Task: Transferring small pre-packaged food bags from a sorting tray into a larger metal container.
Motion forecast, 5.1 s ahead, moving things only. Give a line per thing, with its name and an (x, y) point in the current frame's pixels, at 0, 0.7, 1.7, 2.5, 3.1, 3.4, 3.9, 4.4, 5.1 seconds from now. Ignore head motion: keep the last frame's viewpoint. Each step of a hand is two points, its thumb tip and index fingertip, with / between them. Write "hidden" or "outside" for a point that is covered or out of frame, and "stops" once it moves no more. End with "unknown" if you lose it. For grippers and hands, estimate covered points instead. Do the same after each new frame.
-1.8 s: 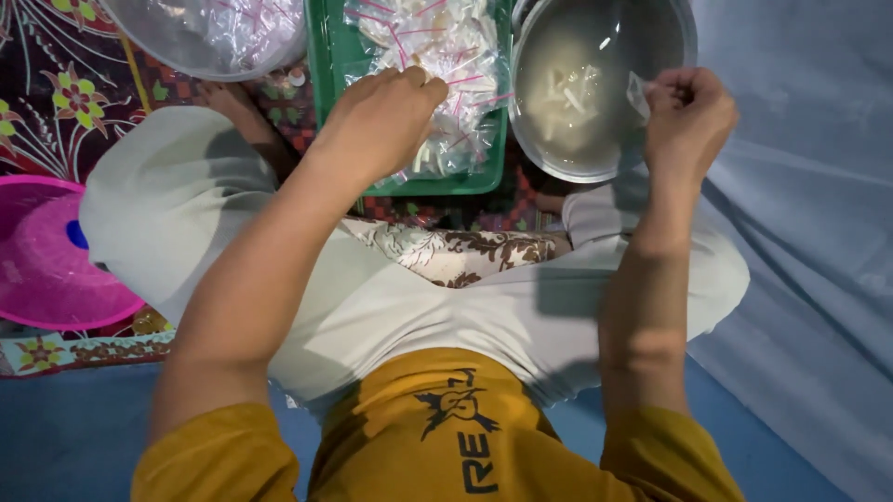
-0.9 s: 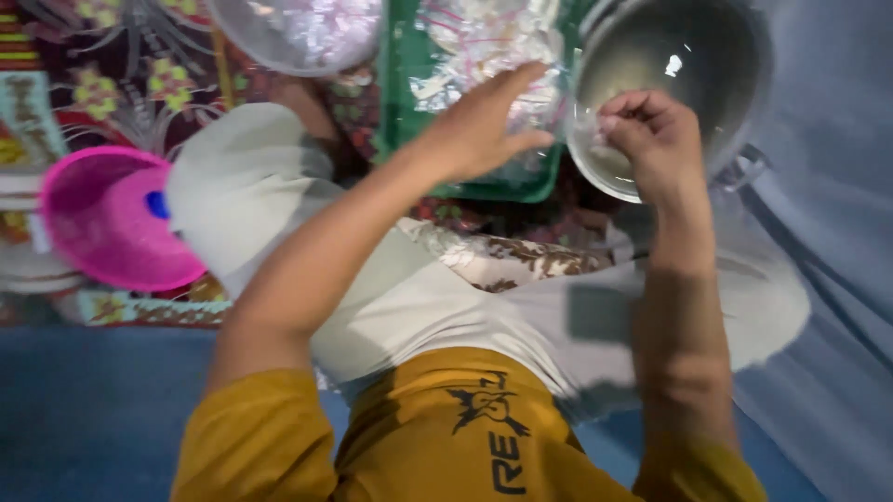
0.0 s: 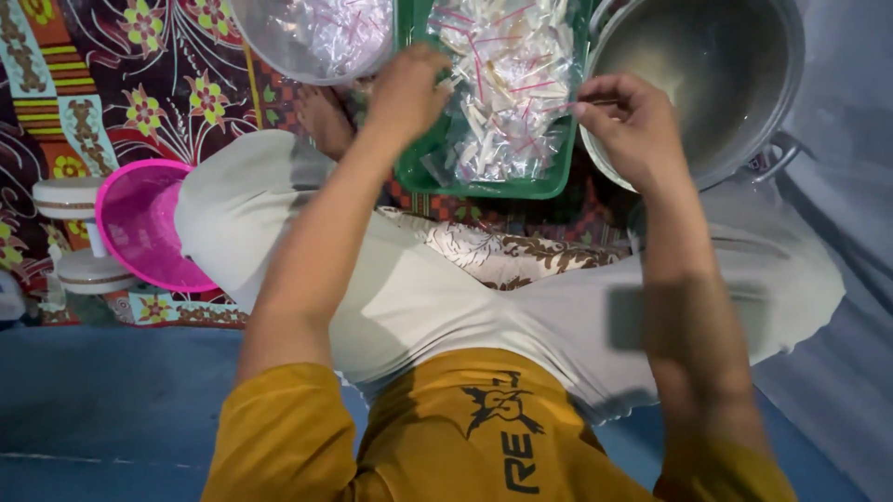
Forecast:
small clear zip bag of white food strips: hidden (534, 81) (546, 129) (547, 137) (569, 99) (657, 70) (705, 89) (700, 107) (718, 95)
left hand: (437, 91)/(443, 66) (507, 95)/(511, 86) (546, 139)/(547, 129) (540, 131)/(540, 116) (531, 119)/(546, 88) (522, 102)/(532, 74) (504, 107)/(511, 96) (497, 108)/(500, 102) (489, 109)/(500, 103)
right hand: (578, 115)/(582, 96) (552, 112)/(575, 56) (552, 127)/(568, 111) (555, 144)/(559, 130) (599, 101)/(607, 82) (691, 68)/(707, 58) (732, 91)/(743, 86) (737, 99)/(745, 92) (738, 94)/(744, 80)

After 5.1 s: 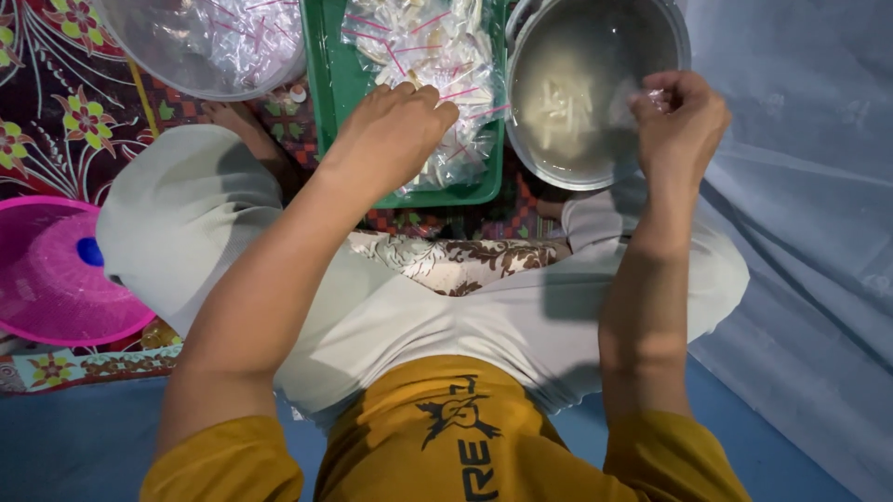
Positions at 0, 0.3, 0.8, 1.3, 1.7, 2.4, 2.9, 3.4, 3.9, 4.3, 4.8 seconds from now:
small clear zip bag of white food strips: (629, 103) (579, 94) (318, 49) hidden hidden hidden hidden hidden hidden hidden hidden
small clear zip bag of white food strips: hidden hidden hidden hidden hidden (486, 119) (485, 138) (488, 126) (494, 101) (545, 80) (605, 78)
left hand: (419, 130)/(430, 124) (447, 137)/(450, 103) (327, 44)/(319, 34) (295, 37)/outside (383, 112)/(432, 66) (484, 105)/(483, 88) (493, 149)/(486, 138) (475, 117)/(463, 116) (473, 117)/(473, 105) (471, 101)/(462, 83) (453, 106)/(452, 75)
right hand: (646, 101)/(649, 88) (610, 108)/(614, 88) (524, 123)/(525, 97) (521, 127)/(524, 107) (514, 130)/(514, 110) (488, 129)/(491, 111) (489, 140)/(504, 122) (501, 129)/(509, 118) (513, 105)/(522, 64) (574, 75)/(580, 59) (627, 82)/(635, 74)

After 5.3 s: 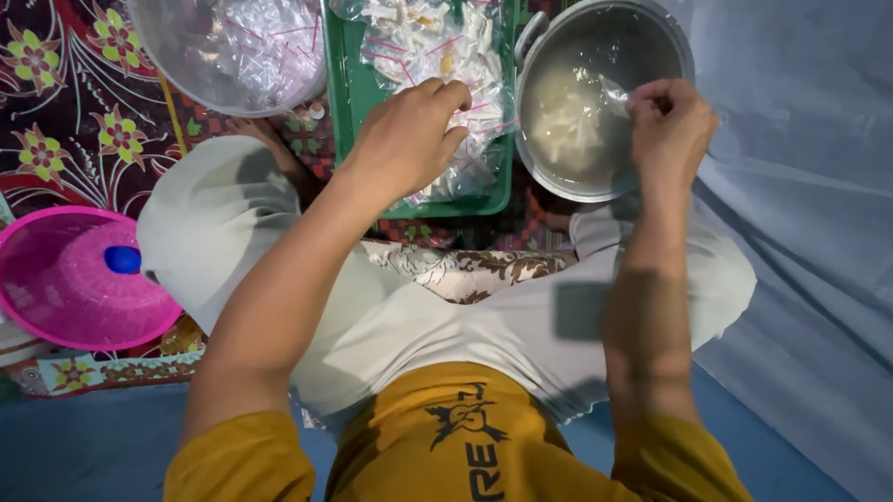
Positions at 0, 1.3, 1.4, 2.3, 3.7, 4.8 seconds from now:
small clear zip bag of white food strips: (608, 96) (306, 64) (266, 55) hidden hidden hidden
left hand: (456, 130)/(459, 107) (301, 61)/(294, 42) (265, 67)/(255, 46) (378, 75)/(396, 52) (501, 149)/(498, 139) (485, 127)/(486, 115)
right hand: (640, 106)/(642, 100) (531, 133)/(531, 114) (522, 136)/(521, 118) (514, 148)/(511, 127) (501, 129)/(511, 122) (521, 119)/(525, 92)

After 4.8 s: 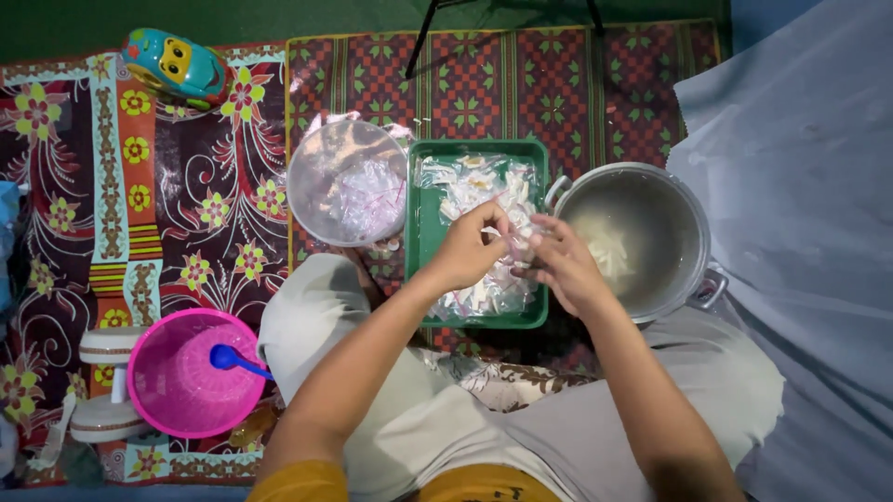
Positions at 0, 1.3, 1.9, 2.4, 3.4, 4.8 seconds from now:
small clear zip bag of white food strips: (520, 247) (618, 233) (613, 222) (459, 201) hidden hidden
left hand: (506, 241)/(506, 232) (494, 237)/(495, 226) (497, 243)/(498, 227) (452, 204)/(451, 195) (423, 267)/(422, 272) (515, 239)/(513, 237)
right hand: (534, 237)/(538, 219) (645, 233)/(640, 226) (636, 229)/(639, 215) (550, 243)/(552, 227) (540, 246)/(541, 235) (549, 237)/(560, 225)

